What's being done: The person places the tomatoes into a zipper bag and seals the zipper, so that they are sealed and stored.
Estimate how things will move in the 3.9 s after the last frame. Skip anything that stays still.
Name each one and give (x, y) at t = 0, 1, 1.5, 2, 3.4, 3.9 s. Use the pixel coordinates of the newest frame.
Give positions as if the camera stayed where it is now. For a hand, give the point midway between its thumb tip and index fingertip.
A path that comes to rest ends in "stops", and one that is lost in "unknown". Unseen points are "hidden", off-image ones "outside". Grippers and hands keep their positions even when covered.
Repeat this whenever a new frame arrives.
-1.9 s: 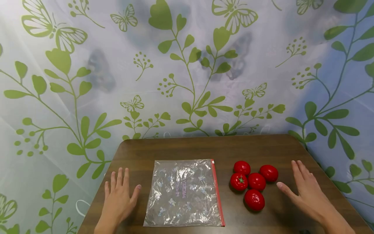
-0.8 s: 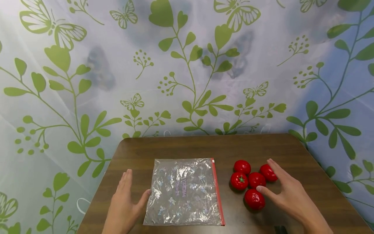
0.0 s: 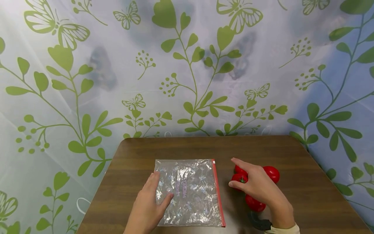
clear zipper bag with red seal: (185, 192) (185, 192) (182, 189) (180, 188) (177, 187) (177, 187)
left hand: (168, 185) (180, 198) (177, 197) (175, 196) (170, 195) (170, 195)
right hand: (233, 172) (218, 175) (217, 174) (216, 175) (212, 176) (209, 174)

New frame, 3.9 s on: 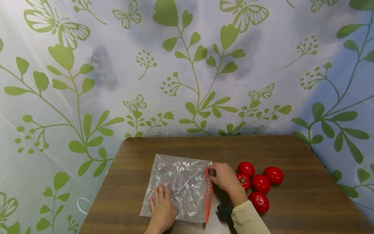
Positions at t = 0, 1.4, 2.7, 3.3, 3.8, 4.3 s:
left hand: (171, 197) (172, 197) (192, 195) (215, 201) (219, 202) (209, 197)

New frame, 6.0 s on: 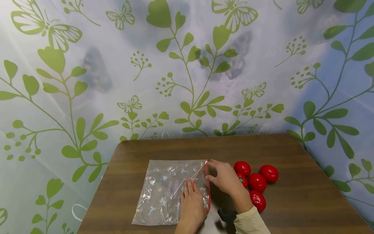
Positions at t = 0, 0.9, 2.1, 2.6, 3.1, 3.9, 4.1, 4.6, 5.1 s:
right hand: (209, 171) (235, 177) (266, 195) (268, 200) (265, 201) (262, 201) stops

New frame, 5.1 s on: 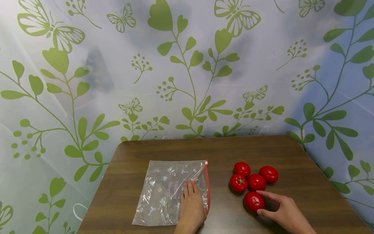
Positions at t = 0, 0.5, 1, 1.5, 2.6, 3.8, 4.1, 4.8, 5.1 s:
red tomato: (254, 202) (257, 201) (256, 198) (251, 193) (231, 184) (209, 188) (207, 189) (202, 189) (200, 189)
right hand: (260, 203) (263, 202) (262, 199) (256, 194) (236, 183) (212, 188) (210, 188) (204, 189) (203, 190)

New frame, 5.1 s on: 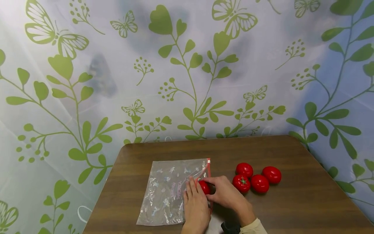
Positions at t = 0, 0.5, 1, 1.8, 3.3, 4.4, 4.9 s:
red tomato: (202, 189) (199, 188) (197, 188) (191, 190) (184, 191) stops
right hand: (205, 190) (202, 189) (202, 188) (200, 190) (237, 178) (286, 179) (293, 180)

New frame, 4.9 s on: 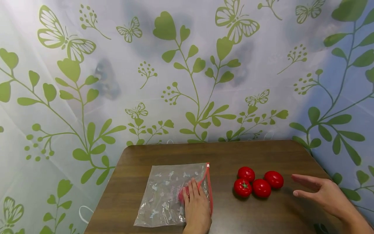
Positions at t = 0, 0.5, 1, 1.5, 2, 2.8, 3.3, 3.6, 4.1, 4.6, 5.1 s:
red tomato: (273, 179) (273, 179) (273, 179) (274, 179) (279, 179) (273, 179) (257, 182) (245, 184) (231, 184) (219, 185) (212, 190)
right hand: (296, 184) (289, 184) (284, 181) (281, 180) (287, 180) (280, 179) (263, 181) (252, 183) (236, 183) (224, 184) (216, 189)

